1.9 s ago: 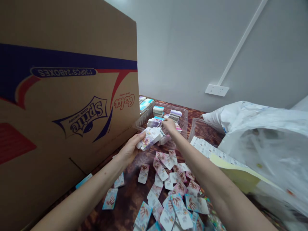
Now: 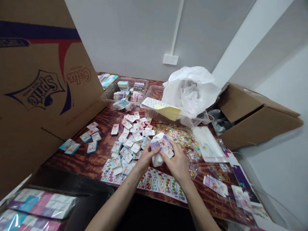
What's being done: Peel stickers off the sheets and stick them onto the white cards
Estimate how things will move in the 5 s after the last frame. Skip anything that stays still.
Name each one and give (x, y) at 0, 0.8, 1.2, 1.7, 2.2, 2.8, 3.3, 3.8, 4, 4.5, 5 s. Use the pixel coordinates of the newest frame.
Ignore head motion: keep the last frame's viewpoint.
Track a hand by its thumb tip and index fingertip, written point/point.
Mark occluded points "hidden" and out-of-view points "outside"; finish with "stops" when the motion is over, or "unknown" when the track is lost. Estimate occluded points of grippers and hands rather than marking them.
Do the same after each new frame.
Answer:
large stack of flat purple and white cartons: (161, 148) (158, 148) (159, 151) (160, 153) (158, 150) (173, 166) (213, 200) (219, 195) stops
small stack of flat purple and white cartons: hidden hidden hidden (172, 153) (173, 155) (273, 166) (227, 177) (196, 169) (181, 167) (155, 174) (155, 177)
left hand: (160, 147)/(159, 142) (161, 151)/(151, 140) (162, 153)/(154, 144) (164, 156)/(156, 144) (162, 155)/(155, 144) (175, 167)/(172, 156) (218, 194)/(216, 182) unknown
right hand: (162, 151)/(167, 140) (163, 154)/(164, 145) (165, 157)/(164, 147) (169, 163)/(166, 154) (178, 161)/(172, 151) (263, 171)/(257, 164) (228, 181)/(230, 173) (200, 178)/(197, 164) (182, 174)/(180, 160) (158, 174)/(157, 165) (158, 170)/(158, 170)

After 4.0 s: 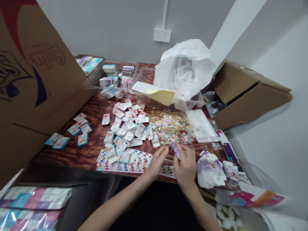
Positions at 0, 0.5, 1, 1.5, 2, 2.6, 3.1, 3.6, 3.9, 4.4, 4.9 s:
small stack of flat purple and white cartons: (176, 150) (151, 158) (151, 161) hidden hidden hidden hidden (148, 160) stops
small purple and white carton: hidden hidden hidden (152, 159) (153, 157) (152, 158) (150, 160) (132, 131) hidden hidden hidden
left hand: (170, 149)/(173, 148) (148, 158)/(148, 150) (148, 155)/(149, 150) (151, 151)/(156, 153) (152, 153)/(150, 145) (152, 155)/(150, 146) (151, 154)/(149, 144) (135, 135)/(136, 128) (142, 145)/(145, 140) (149, 149)/(154, 150) (149, 150)/(148, 142)
right hand: (176, 155)/(174, 143) (154, 158)/(152, 150) (154, 155)/(153, 155) (153, 152)/(158, 158) (157, 148)/(157, 149) (154, 151)/(155, 152) (154, 149)/(154, 151) (154, 151)/(154, 149) (154, 150)/(155, 153) (151, 151)/(155, 157) (154, 148)/(156, 147)

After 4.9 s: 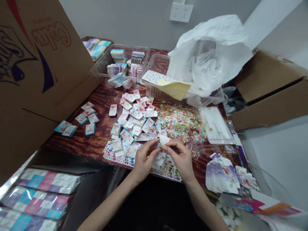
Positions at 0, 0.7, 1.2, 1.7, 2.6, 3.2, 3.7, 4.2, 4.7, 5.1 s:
small purple and white carton: (161, 153) (159, 158) (158, 158) (156, 158) (141, 125) hidden hidden hidden hidden hidden
small purple and white carton: hidden hidden hidden hidden hidden (156, 153) (160, 154) (157, 158) (157, 160) (141, 127)
left hand: (159, 149)/(158, 140) (159, 152)/(159, 145) (158, 152)/(159, 144) (157, 152)/(157, 143) (140, 129)/(140, 118) (155, 145)/(160, 148) (157, 150)/(157, 142) (157, 151)/(155, 143) (158, 154)/(158, 145) (143, 133)/(144, 122)
right hand: (164, 147)/(167, 147) (163, 148)/(164, 148) (162, 147)/(160, 149) (162, 147)/(161, 150) (161, 155)/(159, 150) (159, 151)/(162, 155) (162, 147)/(165, 148) (162, 150)/(161, 149) (162, 150)/(162, 152) (163, 152)/(162, 147)

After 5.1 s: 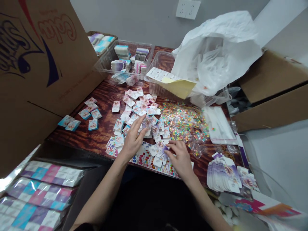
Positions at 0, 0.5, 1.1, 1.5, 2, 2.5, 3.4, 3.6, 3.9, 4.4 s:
small purple and white carton: hidden hidden (161, 151) (163, 152) (164, 153) (162, 155) (148, 120) hidden hidden hidden
left hand: (147, 130)/(148, 119) (156, 142)/(160, 141) (160, 146)/(166, 154) (164, 149)/(164, 146) (162, 149)/(163, 144) (161, 149)/(160, 142) (146, 129)/(146, 116) (147, 136)/(148, 129) (159, 145)/(165, 146) (160, 148)/(165, 147)
right hand: (166, 149)/(164, 144) (165, 148)/(165, 150) (164, 149)/(166, 154) (167, 146)/(170, 143) (168, 147)/(165, 149) (166, 148)/(165, 147) (165, 151)/(164, 146) (163, 153)/(162, 151) (165, 148)/(167, 152) (163, 153)/(167, 159)

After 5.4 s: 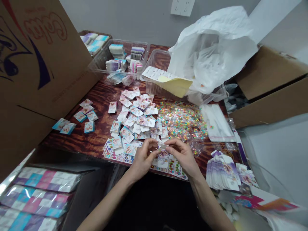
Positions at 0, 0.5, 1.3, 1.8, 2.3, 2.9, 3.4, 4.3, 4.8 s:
small purple and white carton: (163, 155) (162, 153) (161, 157) (159, 158) (141, 120) hidden hidden hidden hidden
small purple and white carton: hidden hidden hidden hidden hidden (159, 151) (163, 150) (161, 157) (148, 127)
left hand: (160, 150)/(157, 143) (158, 148)/(156, 144) (160, 151)/(159, 146) (159, 151)/(161, 147) (145, 126)/(144, 115) (159, 146)/(163, 151) (162, 149)/(163, 142) (161, 151)/(161, 141) (146, 128)/(146, 118)
right hand: (166, 147)/(165, 145) (168, 147)/(168, 145) (164, 146)/(166, 148) (165, 151)/(161, 152) (161, 149)/(162, 148) (162, 150)/(167, 155) (166, 146)/(166, 149) (166, 145)/(166, 147) (164, 149)/(163, 144)

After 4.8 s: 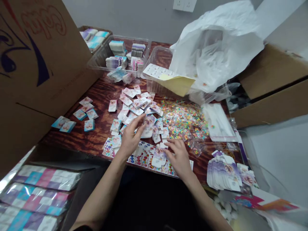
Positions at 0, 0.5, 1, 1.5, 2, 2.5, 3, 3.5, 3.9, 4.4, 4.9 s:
small purple and white carton: hidden (162, 152) (166, 165) (164, 157) (168, 159) (164, 160) (161, 162) (161, 168) (158, 168) hidden hidden
left hand: (147, 127)/(147, 117) (160, 148)/(164, 147) (166, 160)/(172, 160) (165, 159)/(162, 156) (165, 156)/(167, 152) (163, 155)/(163, 147) (162, 157)/(164, 149) (160, 159)/(164, 151) (158, 161)/(163, 158) (147, 146)/(148, 137) (160, 157)/(166, 158)
right hand: (165, 148)/(164, 144) (165, 149)/(168, 152) (170, 164)/(174, 170) (167, 156)/(169, 159) (172, 151)/(172, 146) (168, 150)/(169, 151) (166, 153)/(167, 156) (168, 157)/(167, 158) (166, 165)/(161, 164) (159, 155)/(159, 151) (164, 159)/(167, 164)

